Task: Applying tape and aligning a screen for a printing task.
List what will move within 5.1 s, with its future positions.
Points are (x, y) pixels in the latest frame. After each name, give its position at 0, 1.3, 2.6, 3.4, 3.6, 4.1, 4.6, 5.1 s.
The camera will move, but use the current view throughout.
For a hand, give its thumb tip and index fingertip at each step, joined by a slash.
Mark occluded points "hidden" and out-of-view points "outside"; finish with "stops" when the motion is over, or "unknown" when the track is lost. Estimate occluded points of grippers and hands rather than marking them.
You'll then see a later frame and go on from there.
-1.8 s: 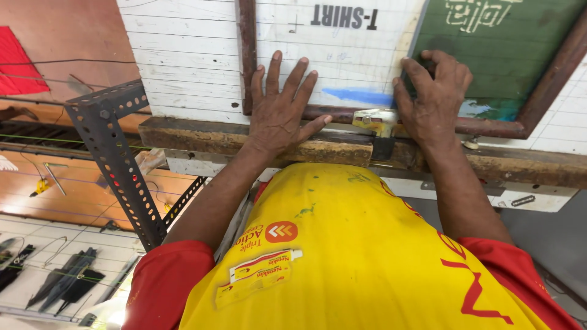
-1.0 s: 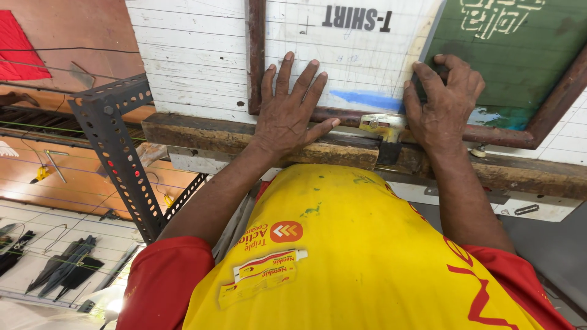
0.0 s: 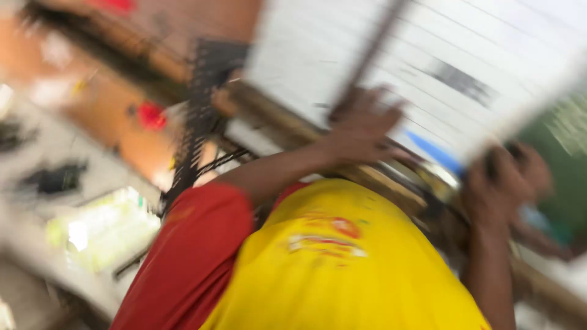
left hand: (401, 155)/(399, 113) (404, 164)/(404, 128) (352, 169)/(346, 142) (351, 166)/(340, 146) stops
right hand: (484, 167)/(491, 157) (496, 159)/(506, 152) (509, 160)/(532, 152) (519, 165)/(546, 158) (515, 168)/(540, 161) (490, 188)/(511, 183) (485, 192)/(506, 187) (486, 192)/(504, 187)

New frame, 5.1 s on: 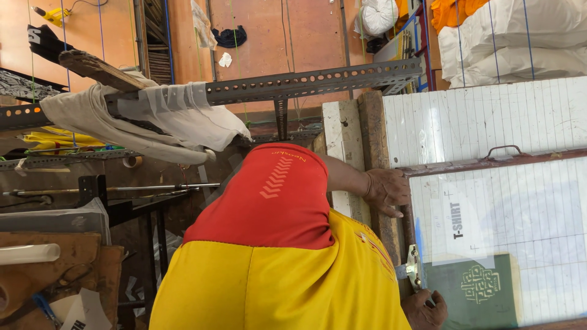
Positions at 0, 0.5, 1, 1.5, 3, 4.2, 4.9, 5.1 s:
right hand: (427, 293)/(433, 296) (428, 293)/(434, 297) (428, 293)/(432, 295) (427, 293)/(432, 295) (426, 294)/(430, 294) (426, 294)/(431, 294) (425, 306)/(450, 278) outside

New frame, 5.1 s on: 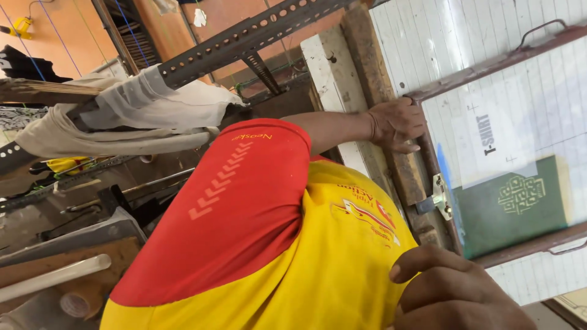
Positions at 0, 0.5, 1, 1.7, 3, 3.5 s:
left hand: (414, 151)/(409, 132) (414, 151)/(405, 134) (414, 148)/(405, 133) (420, 148)/(408, 131) (247, 42)/(226, 12) (252, 43)/(227, 21)
right hand: outside/(406, 317) outside/(388, 319) (445, 236)/(461, 200) (457, 218)/(464, 216) (402, 113)/(405, 111) (384, 116)/(384, 111)

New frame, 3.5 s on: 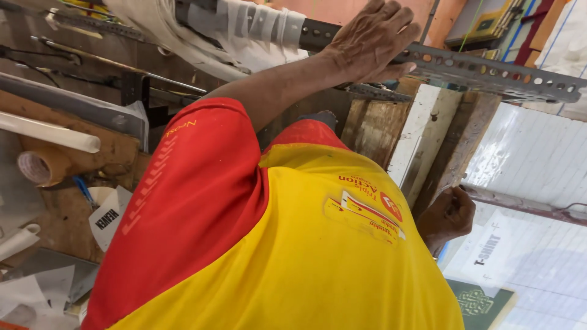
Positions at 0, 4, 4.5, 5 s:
left hand: (411, 65)/(409, 30) (463, 85)/(470, 75) (447, 67)/(459, 54) (442, 84)/(455, 76)
right hand: (455, 198)/(458, 194) (444, 73)/(473, 80) (471, 87)/(474, 99) (451, 153)/(472, 157)

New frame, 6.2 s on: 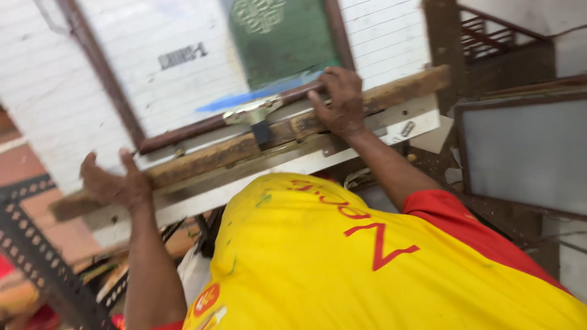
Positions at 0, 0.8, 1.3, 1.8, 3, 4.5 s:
left hand: (126, 155)/(95, 155) (120, 150)/(107, 154) (119, 151)/(106, 154) (118, 152)/(106, 155) (198, 104)/(160, 82) (201, 104)/(161, 81)
right hand: (313, 94)/(322, 78) (312, 95)/(317, 81) (313, 94)/(318, 81) (309, 92)/(317, 81) (217, 30)/outside (198, 31)/outside

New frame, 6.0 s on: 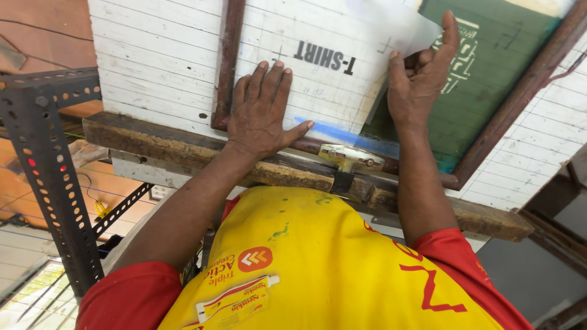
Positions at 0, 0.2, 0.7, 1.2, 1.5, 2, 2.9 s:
right hand: (399, 59)/(451, 23) (398, 58)/(451, 26) (396, 57)/(450, 29) (397, 65)/(447, 32) (398, 65)/(445, 36) (400, 59)/(445, 42) (399, 51)/(443, 34)

